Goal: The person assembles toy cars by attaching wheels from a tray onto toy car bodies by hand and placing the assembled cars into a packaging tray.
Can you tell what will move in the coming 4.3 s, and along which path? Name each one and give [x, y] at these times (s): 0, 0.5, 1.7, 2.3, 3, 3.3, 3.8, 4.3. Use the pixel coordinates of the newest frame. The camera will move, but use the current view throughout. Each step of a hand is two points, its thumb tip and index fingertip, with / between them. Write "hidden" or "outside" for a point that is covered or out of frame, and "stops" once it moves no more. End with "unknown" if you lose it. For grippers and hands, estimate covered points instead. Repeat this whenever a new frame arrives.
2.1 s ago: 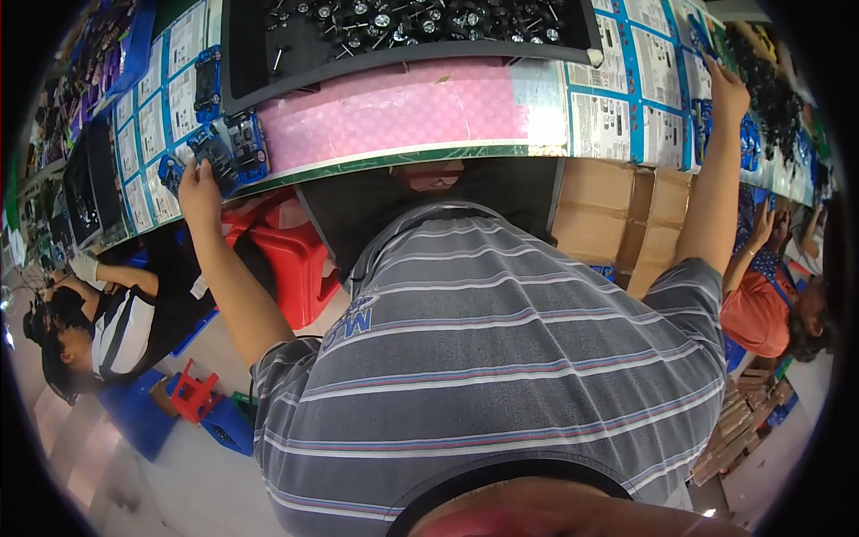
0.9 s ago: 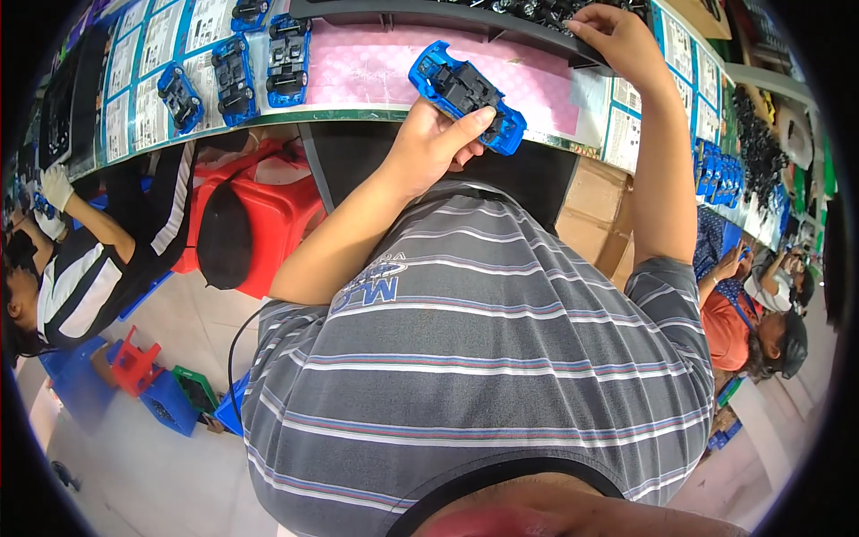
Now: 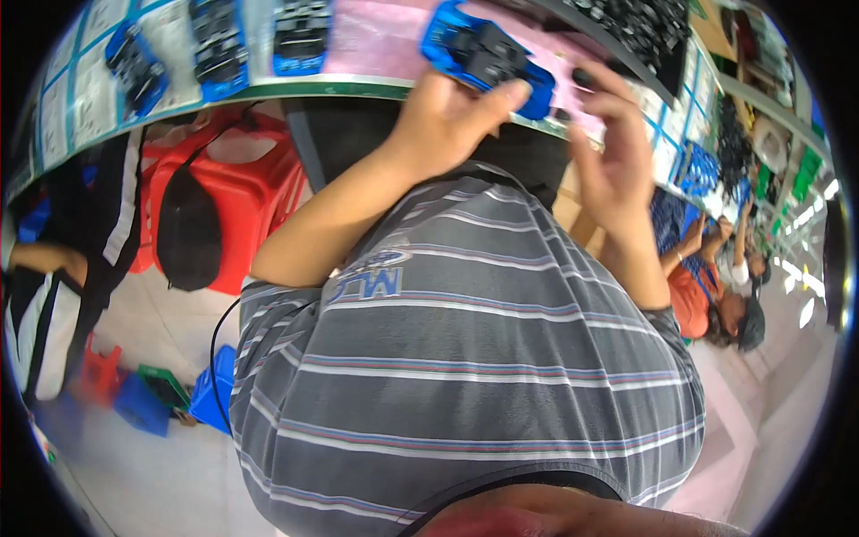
blue toy car: [487, 59] [467, 58] [457, 58] [465, 61] hidden hidden hidden hidden
blue toy car: [219, 47] [219, 47] [219, 47] [219, 47] [253, 31] [269, 113] [268, 137] [364, 128]
axle with black wheels: [574, 97] [535, 86] [518, 83] hidden hidden hidden hidden hidden
axle with black wheels: hidden hidden [602, 77] [462, 52] hidden hidden hidden hidden
left hand: [521, 94]/[514, 86] [512, 89]/[506, 45] [503, 83]/[505, 63] [489, 115]/[495, 82] [249, 68]/[243, 66] [249, 170]/[245, 159] [250, 197]/[246, 182] [344, 162]/[335, 133]
right hand: [568, 120]/[582, 97] [530, 120]/[555, 82] [588, 90]/[613, 65] [473, 107]/[492, 18] outside outside [234, 86]/outside [402, 95]/[388, 37]

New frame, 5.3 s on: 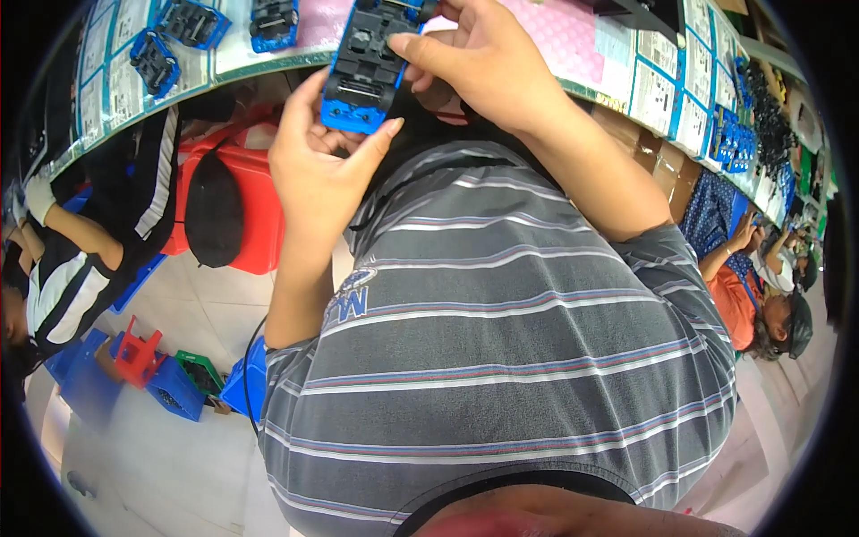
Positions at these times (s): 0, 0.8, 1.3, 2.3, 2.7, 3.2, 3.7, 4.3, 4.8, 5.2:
blue toy car: [374, 56] [212, 45] [199, 53] [206, 39] [220, 26] stops
blue toy car: hidden hidden hidden hidden hidden hidden hidden [686, 51] [475, 24] [449, 28]
left hand: [396, 120]/[341, 68] [246, 78]/[234, 79] [235, 80]/[218, 80] [252, 67]/[197, 76] [250, 96]/[221, 104] [352, 81]/[352, 83] [429, 71]/[419, 92] [609, 66]/[602, 58] [480, 11]/[494, 4] [476, 29]/[467, 9]
right hand: [396, 39]/[399, 3] [506, 22]/[504, 8] [500, 25]/[498, 12] [498, 24]/[496, 13] [492, 43]/[488, 27] [740, 110]/[740, 110] [734, 84]/[739, 80] [669, 84]/[706, 50] outside outside

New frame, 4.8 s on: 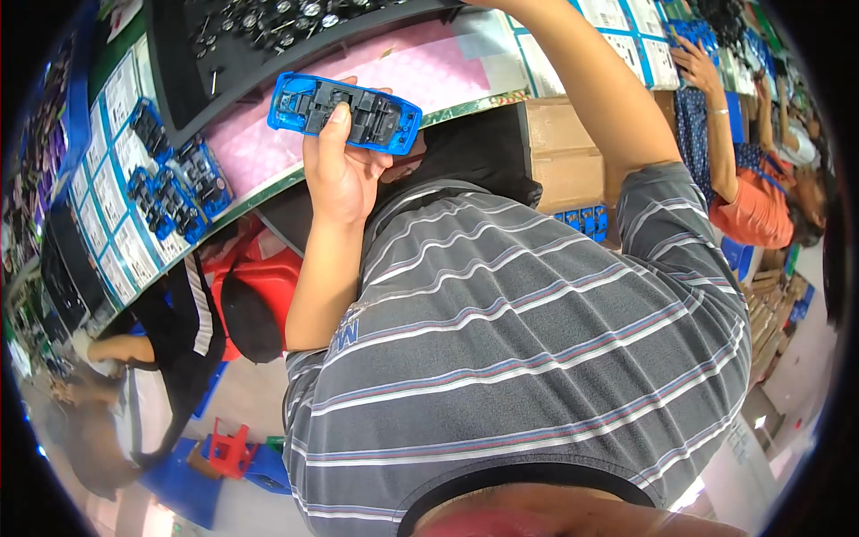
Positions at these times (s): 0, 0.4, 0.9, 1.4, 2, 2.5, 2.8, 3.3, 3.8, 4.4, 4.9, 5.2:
blue toy car: [345, 113] [330, 127] [350, 114] [344, 121] [340, 115] [331, 129] [352, 111] [326, 144] [123, 259] [135, 229] stops
blue toy car: hidden hidden hidden hidden hidden hidden hidden hidden hidden hidden outside [427, 49]
axle with black wheels: hidden hidden hidden hidden [373, 115] [365, 128] [363, 136] [359, 148] hidden hidden hidden hidden
axle with black wheels: hidden hidden hidden hidden hidden hidden [324, 112] [284, 144] hidden hidden hidden hidden
left hand: [337, 105]/[355, 80] [345, 120]/[338, 97] [390, 119]/[359, 84] [340, 115]/[352, 88] [340, 106]/[358, 105] [330, 121]/[345, 118] [371, 106]/[381, 111] [320, 148]/[326, 134] [119, 263]/[122, 251] [120, 234]/[127, 229] [256, 143]/[251, 128] [432, 37]/[422, 12]
right hand: outside outside outside outside [385, 134]/[380, 90] outside [336, 99]/[347, 80] [371, 94]/[375, 80] [523, 36]/[529, 37] outside outside [487, 90]/outside

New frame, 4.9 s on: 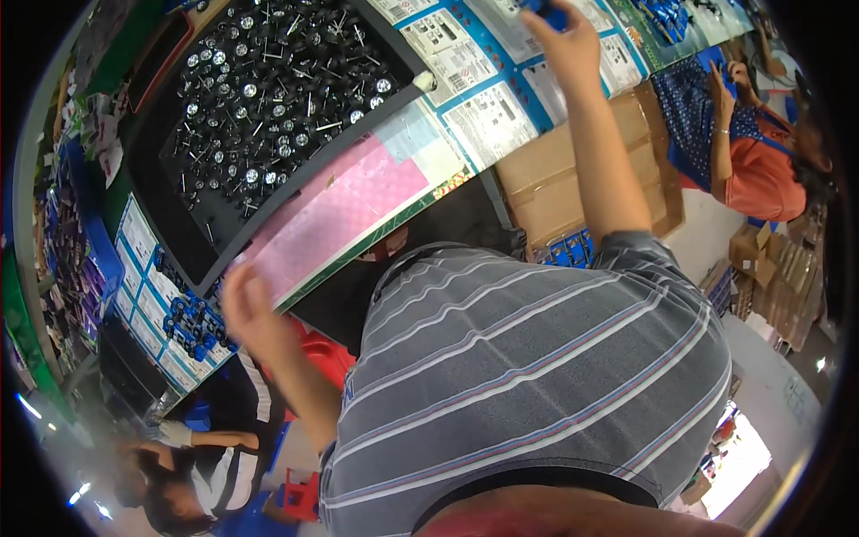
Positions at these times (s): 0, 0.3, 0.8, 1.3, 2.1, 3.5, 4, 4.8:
blue toy car: [545, 12] [352, 182] [306, 241] [310, 230] [316, 231] [311, 250] [289, 285] [186, 356]
axle with black wheels: hidden hidden hidden hidden [339, 219] hidden [314, 298] hidden
axle with black wheels: hidden hidden hidden hidden hidden [290, 271] [257, 283] hidden
left hand: [257, 277]/[251, 264] [346, 180]/[341, 141] [304, 244]/[291, 208] [314, 234]/[301, 201] [321, 235]/[304, 205] [345, 245]/[322, 219] [274, 292]/[267, 273] [176, 357]/[183, 354]
right hand: [524, 16]/[545, 8] [399, 223]/[391, 123] [344, 84]/[343, 69] [336, 75]/[359, 61] [321, 114]/[325, 91] [313, 282]/[277, 254] [332, 223]/[319, 205] [532, 51]/[543, 42]

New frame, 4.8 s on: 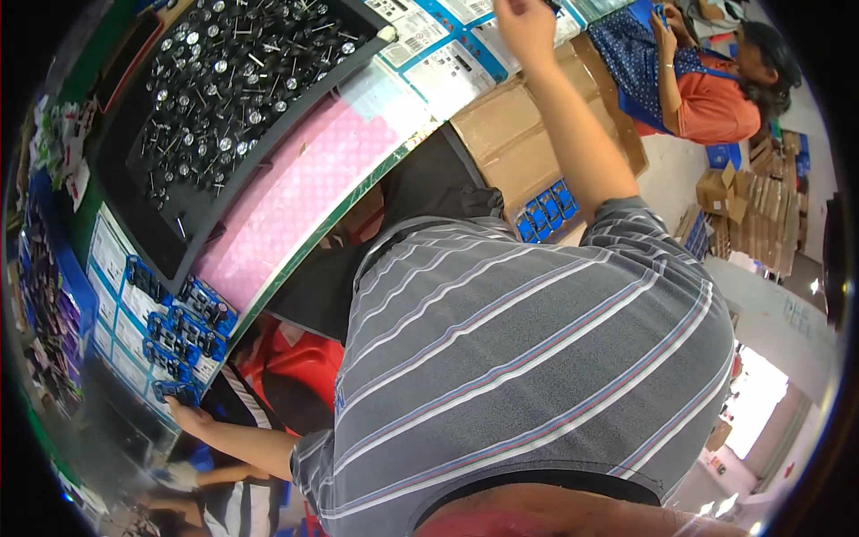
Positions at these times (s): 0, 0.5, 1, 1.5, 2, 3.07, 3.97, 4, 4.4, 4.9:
blue toy car: [548, 5] [450, 24] [265, 249] [274, 248] [279, 242] [268, 242] [292, 247] [293, 246] [307, 246] [301, 269]
axle with black wheels: hidden hidden hidden hidden [309, 197] [311, 206] [319, 229] [320, 228] [330, 213] [301, 221]
axle with black wheels: hidden hidden hidden hidden hidden hidden [270, 264] [270, 264] [288, 272] [304, 294]
left hand: [166, 394]/[173, 391] [194, 325]/[192, 317] [276, 236]/[272, 197] [290, 234]/[270, 199] [299, 238]/[292, 200] [285, 240]/[283, 211] [311, 255]/[305, 226] [310, 255]/[304, 226] [242, 322]/[262, 238] [258, 285]/[288, 240]
right hand: [480, 14]/[488, 7] [442, 39]/[446, 7] [314, 37]/[335, 20] [311, 67]/[314, 53] [339, 210]/[327, 188] [286, 53]/[281, 42] [318, 258]/[266, 205] [322, 259]/[269, 201] [355, 230]/[300, 198] [339, 244]/[264, 214]

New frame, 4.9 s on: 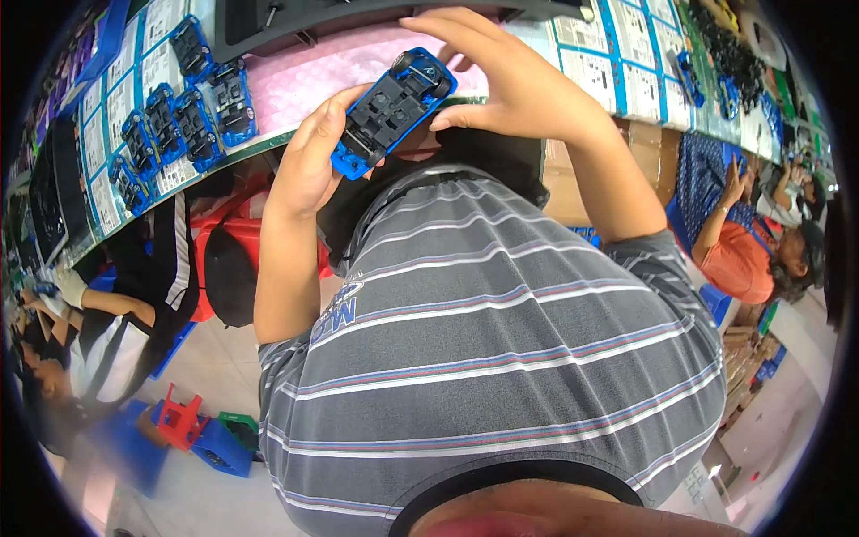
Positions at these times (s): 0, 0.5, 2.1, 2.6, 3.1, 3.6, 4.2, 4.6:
blue toy car: [393, 113] [385, 120] [105, 188] [135, 140] stops
blue toy car: [689, 79] [689, 79] [689, 79] [689, 79] [689, 80] [431, 39] [379, 66] [418, 61]
left hand: [334, 97]/[381, 88] [330, 105]/[375, 97] [101, 224]/[118, 202] [125, 200]/[108, 208] [180, 95]/[182, 85] [456, 56]/[452, 28] [415, 77]/[390, 48] [447, 88]/[421, 44]
right hand: [448, 118]/[414, 35] [434, 108]/[387, 61] [500, 47]/[499, 40] [551, 51]/[551, 45] [688, 94]/[701, 94] [533, 2]/outside outside [472, 84]/[472, 27]

